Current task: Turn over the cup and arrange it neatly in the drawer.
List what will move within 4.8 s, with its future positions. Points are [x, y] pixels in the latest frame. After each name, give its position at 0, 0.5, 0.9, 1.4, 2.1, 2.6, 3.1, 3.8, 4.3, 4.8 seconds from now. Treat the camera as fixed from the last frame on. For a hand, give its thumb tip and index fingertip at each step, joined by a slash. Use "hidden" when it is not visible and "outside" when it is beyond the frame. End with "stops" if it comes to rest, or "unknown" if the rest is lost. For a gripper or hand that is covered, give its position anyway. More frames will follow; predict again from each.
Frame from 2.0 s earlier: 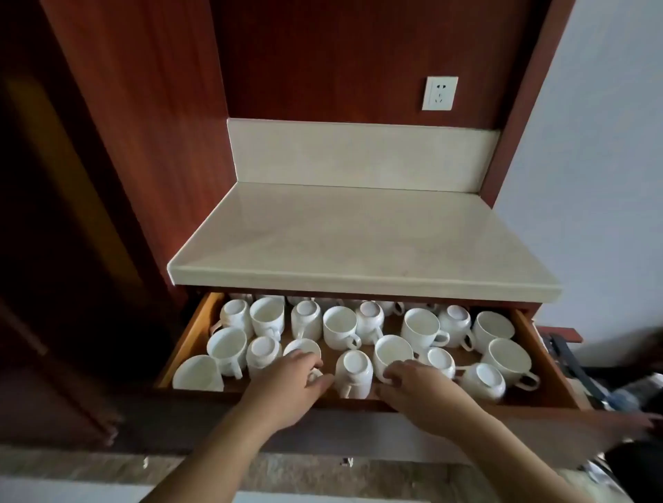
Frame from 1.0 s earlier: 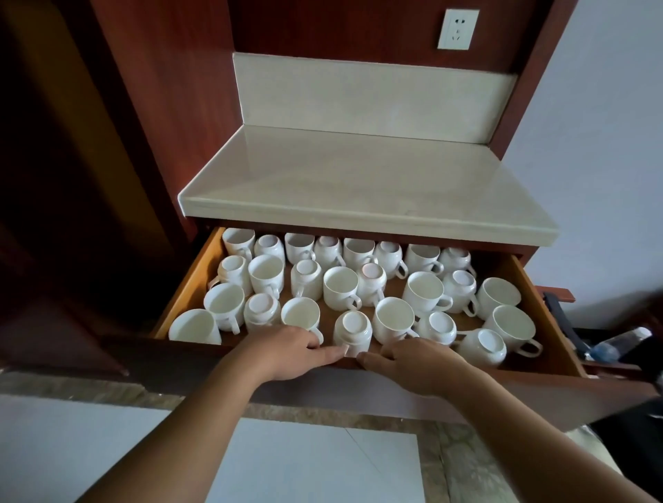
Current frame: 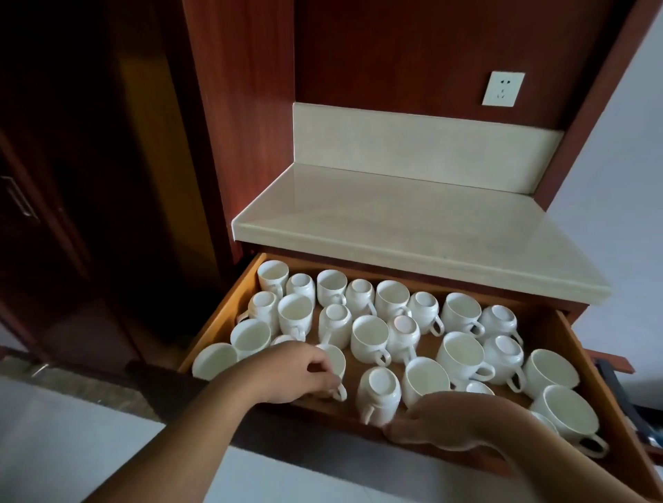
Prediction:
white ceramic cup: [273, 277] [273, 277] [272, 271] [273, 272] [271, 282] [270, 279] [264, 275] [255, 275] [264, 279] [269, 285]
white ceramic cup: [300, 288] [300, 288] [300, 288] [300, 288] [298, 289] [299, 296] [301, 282] [288, 264] [299, 275] [298, 280]
left hand: [342, 377]/[331, 381] [266, 279]/[273, 279] [276, 276]/[282, 270] [285, 276]/[282, 275] [276, 291]/[279, 289] [275, 282]/[280, 279] [281, 260]/[281, 259] [290, 262]/[301, 255] [263, 286]/[280, 270] [264, 291]/[282, 277]
right hand: [382, 426]/[421, 441] [312, 303]/[318, 302] [279, 306]/[302, 290] [277, 318]/[296, 302] [296, 289]/[299, 268] [293, 296]/[297, 276] [296, 288]/[298, 254] [268, 279]/[278, 230] [285, 282]/[304, 251] [287, 288]/[304, 258]

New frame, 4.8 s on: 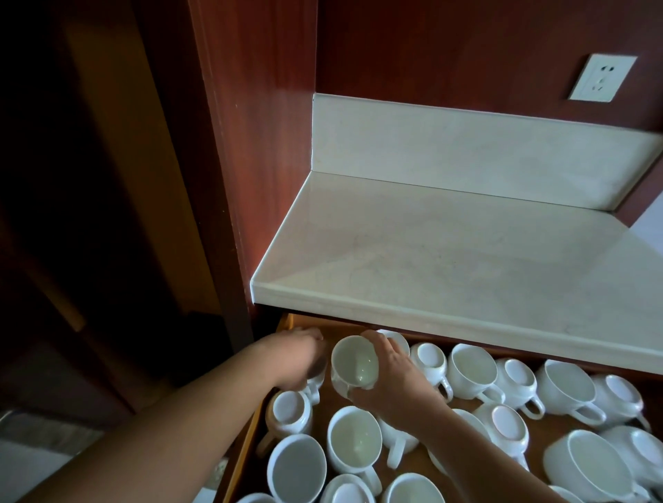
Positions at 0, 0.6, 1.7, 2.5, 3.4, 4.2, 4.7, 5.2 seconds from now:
white ceramic cup: [308, 365] [308, 344] [313, 337] [308, 338] [307, 344] stops
white ceramic cup: [354, 366] [360, 369] [342, 369] [345, 359] [345, 352] stops
white ceramic cup: [394, 343] [394, 343] [394, 343] [394, 343] [391, 356] [402, 357] [406, 366] [407, 376]
white ceramic cup: [428, 363] [428, 363] [428, 363] [428, 363] [426, 363] [424, 368] [428, 375] [432, 384]
left hand: [300, 374]/[320, 346] [318, 352]/[313, 330] [304, 350]/[323, 330] [301, 356]/[320, 348] [370, 372]/[378, 364] [387, 368]/[403, 366] [395, 382]/[408, 381] [397, 391]/[404, 393]
right hand: [344, 387]/[360, 332] [357, 393]/[364, 336] [346, 389]/[350, 333] [347, 368]/[350, 370] [425, 370]/[418, 359] [437, 375]/[433, 336] [432, 382]/[432, 340] [448, 400]/[438, 366]

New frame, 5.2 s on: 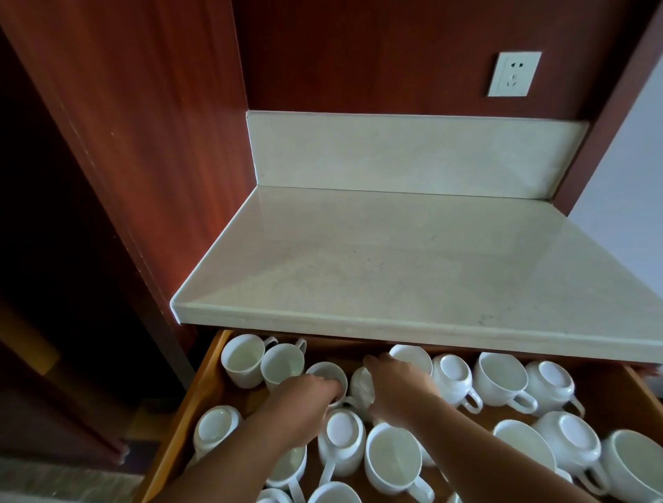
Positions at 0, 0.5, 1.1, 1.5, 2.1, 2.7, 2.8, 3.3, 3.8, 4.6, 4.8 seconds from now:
white ceramic cup: [326, 384] [329, 389] hidden hidden hidden [329, 400] [327, 394] [328, 376] stops
white ceramic cup: [366, 388] [374, 379] [382, 390] [374, 399] [378, 390] [382, 390] [380, 389] [364, 384] [363, 389] [366, 381] [366, 380]
left hand: [323, 399]/[332, 401] [329, 392]/[341, 371] [377, 410]/[369, 363] [365, 396]/[364, 392] [384, 377]/[368, 394] [304, 396]/[350, 376] [311, 397]/[345, 372] [342, 395]/[330, 352] [317, 405]/[315, 398] [273, 391]/[279, 368] [276, 392]/[283, 385]
right hand: [378, 403]/[371, 369] [374, 397]/[389, 346] [396, 379]/[390, 398] [379, 409]/[375, 346] [371, 428]/[378, 352] [375, 417]/[381, 349] [375, 415]/[380, 347] [361, 409]/[367, 353] [365, 406]/[367, 355] [372, 392]/[367, 391] [373, 392]/[367, 390]

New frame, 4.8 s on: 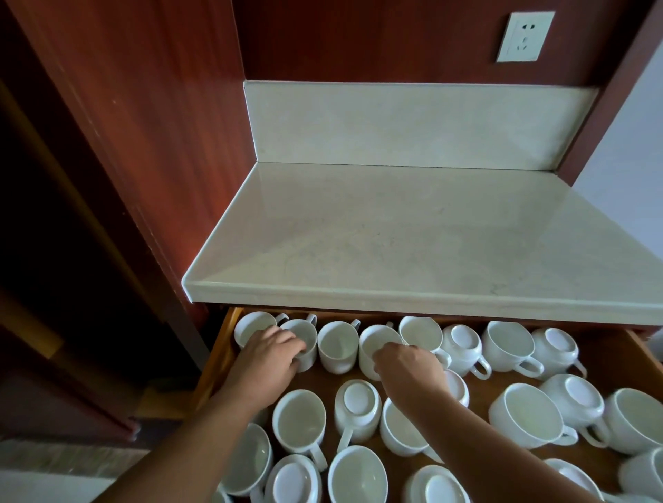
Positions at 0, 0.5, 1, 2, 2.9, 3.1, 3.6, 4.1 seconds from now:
white ceramic cup: [422, 337] [422, 337] [422, 337] [422, 337] [436, 336] [436, 338] [442, 347] [441, 348]
white ceramic cup: [461, 347] [461, 347] [461, 347] [461, 347] [463, 349] [457, 347] [465, 359] [479, 357]
left hand: [292, 365]/[298, 358] [326, 373]/[327, 364] [329, 363]/[330, 347] [251, 359]/[260, 355] [428, 355]/[430, 351] [426, 354]/[435, 350] [430, 367]/[443, 366] [436, 366]/[448, 369]
right hand: [388, 361]/[380, 360] [386, 361]/[385, 365] [382, 360]/[383, 363] [377, 365]/[381, 361] [477, 360]/[468, 334] [466, 360]/[457, 325] [467, 370]/[464, 335] [489, 376]/[484, 326]

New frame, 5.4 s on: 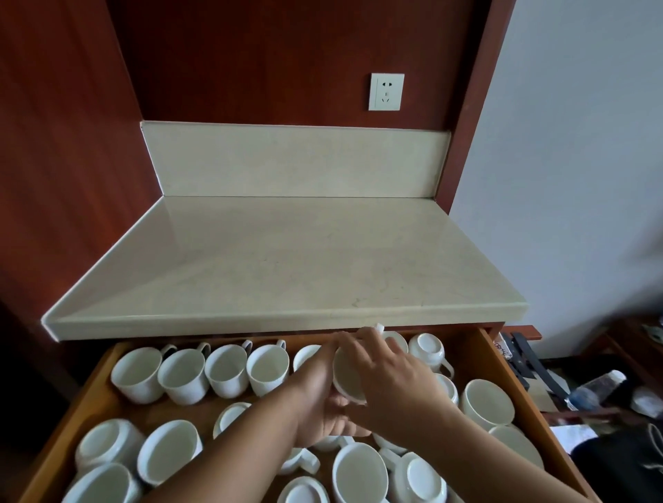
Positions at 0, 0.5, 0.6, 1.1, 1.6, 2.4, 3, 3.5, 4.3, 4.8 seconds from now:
white ceramic cup: [355, 372] [363, 379] [360, 377] [363, 373] [356, 376] [347, 373] [347, 364] [351, 364] [352, 358] [352, 358]
left hand: [356, 334]/[373, 377] [287, 379]/[315, 374] [283, 381]/[308, 388] [314, 378]/[322, 379] [326, 363]/[330, 352] [295, 394]/[302, 391] [264, 395]/[268, 394] [303, 380]/[308, 378] [383, 373]/[383, 354] [390, 360]/[398, 361]
right hand: [339, 405]/[338, 336] [367, 403]/[352, 344] [364, 401]/[349, 344] [367, 394]/[350, 340] [363, 397]/[343, 347] [354, 388]/[344, 350] [357, 377]/[347, 373] [356, 375]/[352, 377] [418, 347]/[419, 344] [421, 360]/[432, 341]

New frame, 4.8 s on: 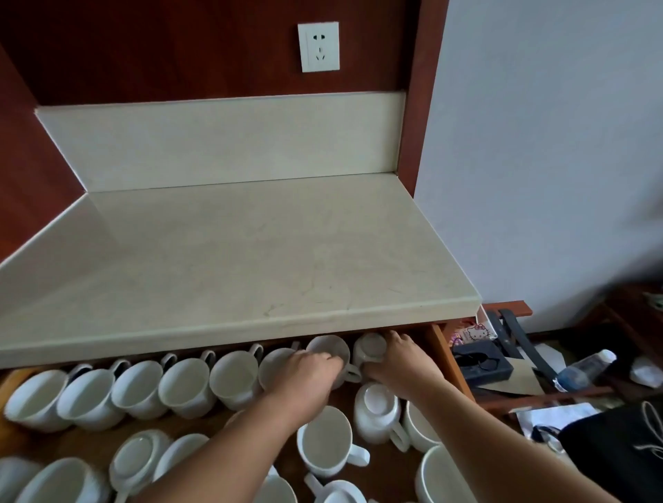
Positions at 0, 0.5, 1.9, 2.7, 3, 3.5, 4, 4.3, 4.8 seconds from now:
white ceramic cup: [328, 359] [329, 366] hidden [328, 374] [330, 371] stops
white ceramic cup: [371, 353] [374, 355] [299, 393] [393, 362] [389, 353] [390, 356] [381, 360] [373, 361] [372, 359]
left hand: [321, 371]/[331, 370] [330, 379]/[337, 383] [270, 368]/[315, 401] [308, 379]/[328, 375] [305, 379]/[334, 376] [325, 382]/[338, 384] [325, 386]/[323, 391] [327, 381]/[327, 389] [311, 381]/[321, 362]
right hand: [360, 367]/[379, 342] [365, 366]/[381, 340] [291, 459]/[311, 347] [386, 371]/[406, 338] [382, 362]/[406, 330] [379, 369]/[402, 333] [367, 377]/[394, 338] [357, 378]/[384, 337] [359, 379]/[387, 336]

